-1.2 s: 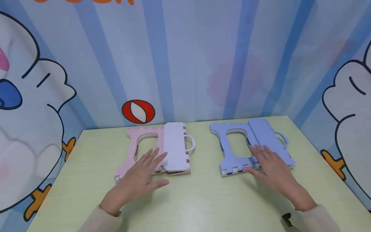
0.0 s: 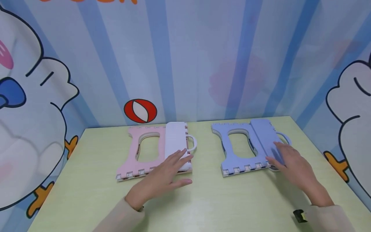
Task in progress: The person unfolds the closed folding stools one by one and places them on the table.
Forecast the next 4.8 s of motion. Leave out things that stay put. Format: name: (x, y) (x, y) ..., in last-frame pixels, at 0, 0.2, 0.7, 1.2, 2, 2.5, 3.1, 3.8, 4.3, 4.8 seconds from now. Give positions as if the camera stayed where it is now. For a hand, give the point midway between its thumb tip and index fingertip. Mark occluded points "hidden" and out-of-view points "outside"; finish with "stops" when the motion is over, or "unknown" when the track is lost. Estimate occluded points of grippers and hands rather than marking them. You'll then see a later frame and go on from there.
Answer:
left hand: (191, 164) (194, 163) (203, 164) (209, 164) (220, 168) (223, 169) (224, 171) (227, 171) (233, 175) (234, 176)
right hand: (263, 147) (266, 146) (271, 144) (277, 144) (278, 143) (279, 142) (278, 141) stops

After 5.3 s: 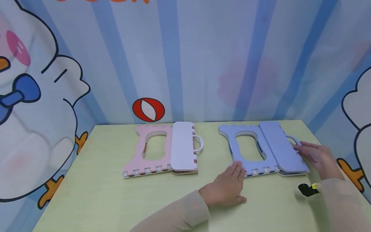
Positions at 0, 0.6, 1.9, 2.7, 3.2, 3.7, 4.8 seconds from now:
blue folding stool: (265, 148) (266, 148) (268, 143) (268, 138) (267, 136) (265, 133) (258, 129)
right hand: (287, 141) (289, 141) (295, 131) (294, 121) (293, 112) (291, 107) (276, 98)

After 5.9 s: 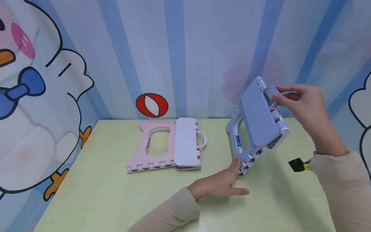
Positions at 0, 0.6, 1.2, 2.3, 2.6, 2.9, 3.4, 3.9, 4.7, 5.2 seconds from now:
blue folding stool: (255, 126) (251, 125) (248, 125) (244, 126) stops
left hand: (239, 168) (237, 166) (235, 165) (234, 164) (234, 164) (233, 164) (233, 153) (236, 149) stops
right hand: (267, 94) (258, 93) (251, 93) (245, 94) (244, 93) (243, 94) (244, 93) (244, 93) (245, 94) (257, 96)

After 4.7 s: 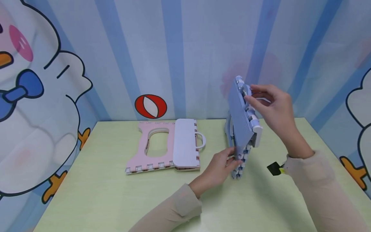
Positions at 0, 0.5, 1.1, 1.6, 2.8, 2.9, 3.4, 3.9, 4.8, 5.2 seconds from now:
right hand: (243, 94) (255, 96) (258, 112) (251, 128) (237, 146) stops

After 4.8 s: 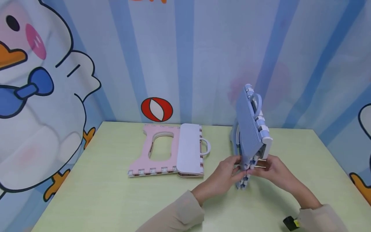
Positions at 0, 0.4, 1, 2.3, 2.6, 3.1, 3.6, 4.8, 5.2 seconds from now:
right hand: (244, 155) (244, 155) (244, 155) (249, 157) (250, 157) (251, 158) (253, 158) (256, 158) (258, 158)

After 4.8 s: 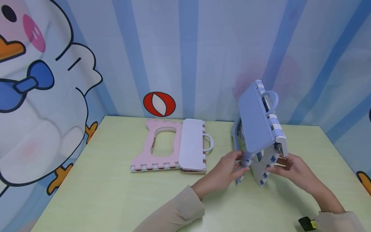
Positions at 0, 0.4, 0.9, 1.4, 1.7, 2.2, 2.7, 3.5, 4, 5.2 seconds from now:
right hand: (261, 156) (262, 156) (263, 155) (265, 155) (266, 155) (267, 155) (269, 155) (272, 155) (273, 155) (277, 155)

